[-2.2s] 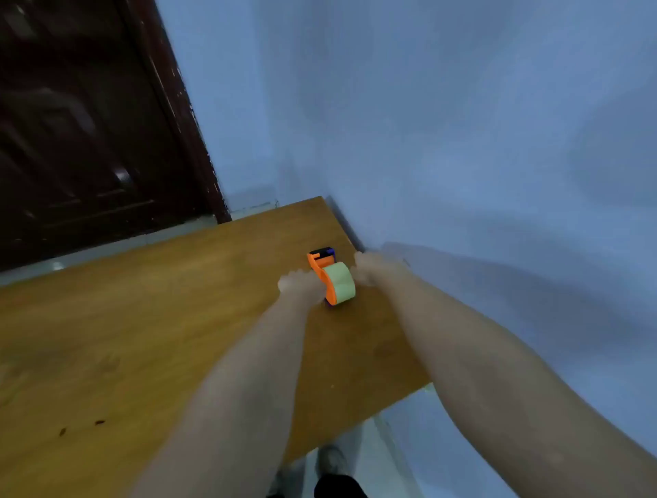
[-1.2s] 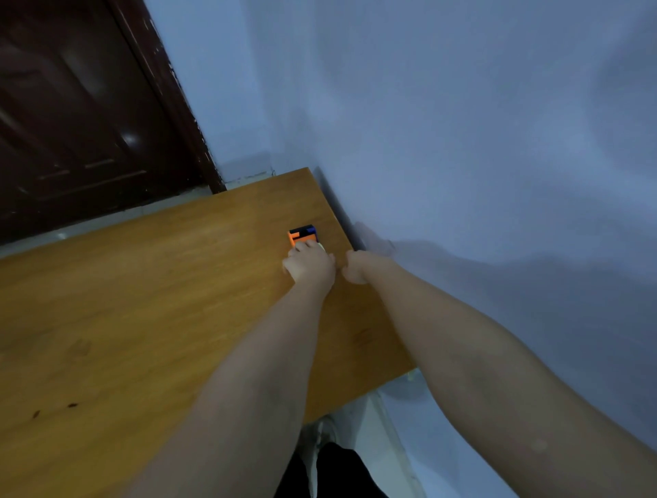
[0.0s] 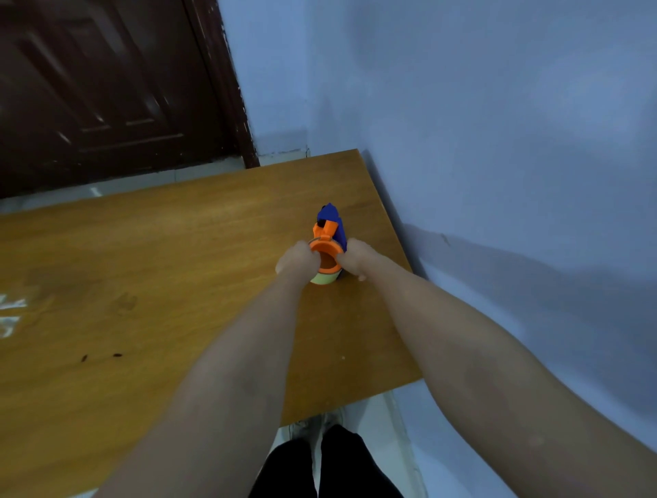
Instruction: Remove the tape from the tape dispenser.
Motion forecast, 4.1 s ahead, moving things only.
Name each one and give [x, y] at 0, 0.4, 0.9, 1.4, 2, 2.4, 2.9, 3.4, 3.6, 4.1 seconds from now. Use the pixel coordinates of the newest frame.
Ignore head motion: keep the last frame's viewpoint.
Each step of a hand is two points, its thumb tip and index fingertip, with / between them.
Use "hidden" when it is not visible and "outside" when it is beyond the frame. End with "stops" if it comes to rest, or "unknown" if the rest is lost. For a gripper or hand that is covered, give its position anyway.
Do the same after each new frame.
orange and blue tape dispenser: [327, 236] [321, 240] [289, 269] [243, 354] [228, 390] [237, 382] [239, 376] [238, 381] [240, 380] [242, 376]
pale yellow-green tape roll: [325, 265] [320, 269] [292, 300] [247, 390] [235, 427] [245, 418] stops
left hand: [312, 252]/[308, 259] [306, 257]/[305, 267] [276, 289]/[276, 298] [231, 375]/[233, 383] [212, 420]/[218, 408] [223, 412]/[226, 397] [231, 402]/[217, 388] [253, 418]/[220, 383] stops
right hand: [338, 256]/[342, 257] [332, 261]/[334, 259] [304, 287]/[307, 287] [266, 373]/[266, 371] [249, 411]/[257, 394] [257, 402]/[265, 387] [255, 396]/[269, 380] [257, 398]/[270, 366] [266, 395]/[278, 364] [288, 373]/[301, 358]

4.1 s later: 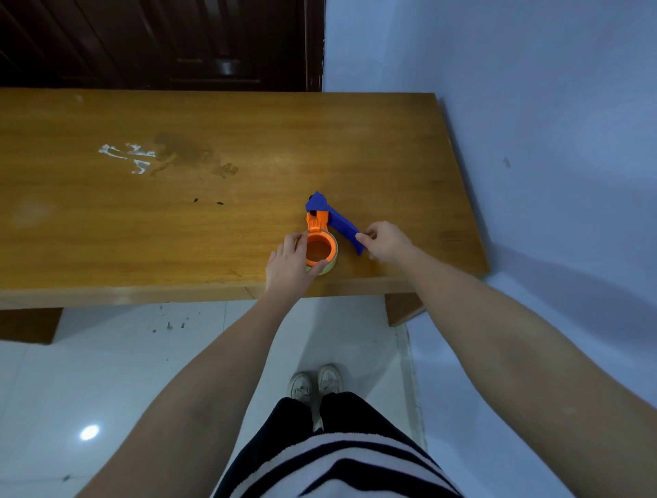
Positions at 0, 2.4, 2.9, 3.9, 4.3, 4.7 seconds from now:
right hand: [356, 233]/[364, 232] [326, 245]/[330, 246] [328, 245]/[334, 244] [333, 241]/[340, 232] [328, 244]/[335, 242] [332, 234]/[334, 236]

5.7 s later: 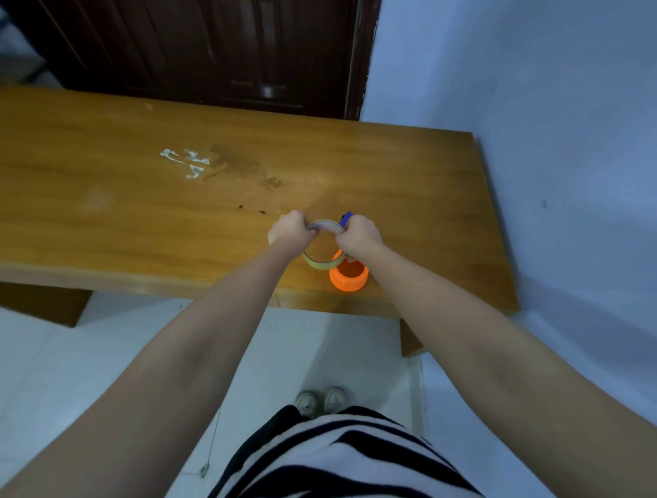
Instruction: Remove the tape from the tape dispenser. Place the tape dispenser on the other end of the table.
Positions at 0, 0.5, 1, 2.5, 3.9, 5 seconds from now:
orange and blue tape dispenser: [347, 263] [347, 263] [347, 263] [350, 246] [373, 225] [422, 203]
pale yellow-green tape roll: [323, 244] [279, 252] [273, 263] stops
left hand: [316, 229]/[305, 236] [271, 234]/[260, 253] [259, 249]/[256, 262] [340, 257]/[335, 261] [357, 238]/[355, 242] [401, 217]/[394, 215]
right hand: [340, 237]/[342, 238] [298, 249]/[297, 254] [291, 260]/[290, 262] [364, 254]/[374, 250] [383, 249]/[386, 243] [427, 223]/[430, 217]

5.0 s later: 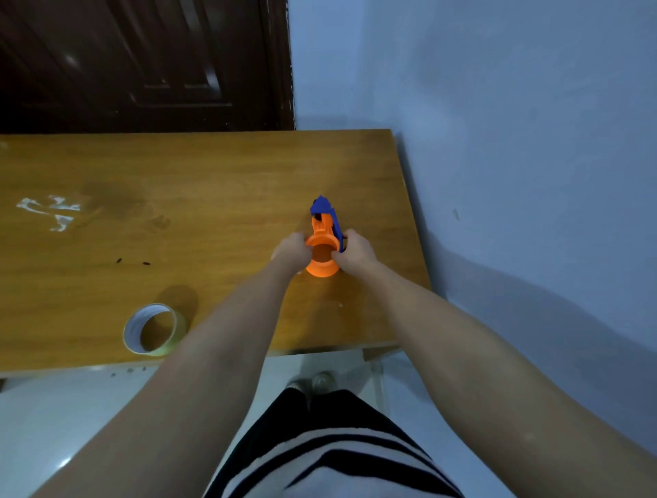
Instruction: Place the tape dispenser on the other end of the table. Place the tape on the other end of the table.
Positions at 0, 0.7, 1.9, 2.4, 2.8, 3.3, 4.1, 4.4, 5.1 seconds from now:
pale yellow-green tape roll: [155, 330] [155, 330] [156, 329] [132, 331] [44, 366] outside outside outside outside
left hand: [307, 247]/[304, 243] [274, 224]/[271, 231] [128, 328]/[125, 343] [103, 333]/[108, 345] [11, 375]/[19, 386] outside outside outside outside
right hand: [335, 253]/[340, 242] [315, 216]/[332, 203] [166, 312]/[181, 303] [142, 310]/[147, 311] [64, 347]/[58, 346] outside outside outside outside

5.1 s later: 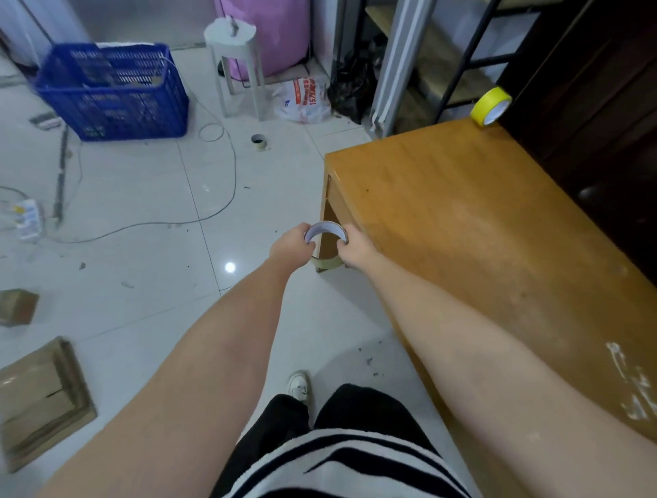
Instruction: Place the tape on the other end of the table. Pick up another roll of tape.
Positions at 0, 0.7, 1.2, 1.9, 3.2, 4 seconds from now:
pale yellow-green tape roll: [326, 244] [376, 171] [418, 161] [453, 150] [513, 141] [516, 132]
left hand: [308, 240]/[309, 234] [375, 190]/[372, 160] [407, 176]/[417, 149] [441, 159]/[462, 145] [503, 148]/[517, 140] [496, 76]/[487, 84]
right hand: [342, 240]/[337, 238] [393, 175]/[392, 174] [429, 167]/[432, 170] [444, 158]/[471, 164] [509, 158]/[526, 156] [505, 91]/[512, 102]

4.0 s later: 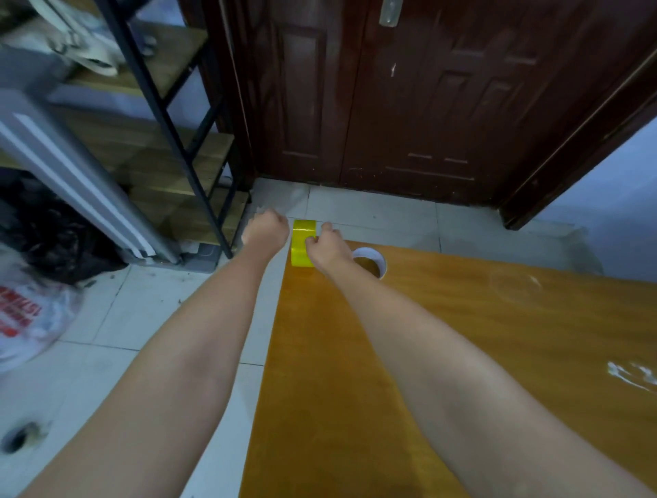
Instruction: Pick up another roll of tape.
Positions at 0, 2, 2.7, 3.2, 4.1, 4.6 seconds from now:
bright yellow tape roll: [303, 242] [321, 243] [307, 285] [346, 310] [508, 443] outside
left hand: [277, 216]/[270, 222] [308, 223]/[306, 229] [311, 240]/[311, 246] [351, 295]/[343, 296] [522, 442]/[520, 432] outside
right hand: [311, 236]/[323, 229] [313, 239]/[329, 240] [318, 264]/[304, 273] [357, 278]/[343, 287] [528, 449]/[519, 436] outside

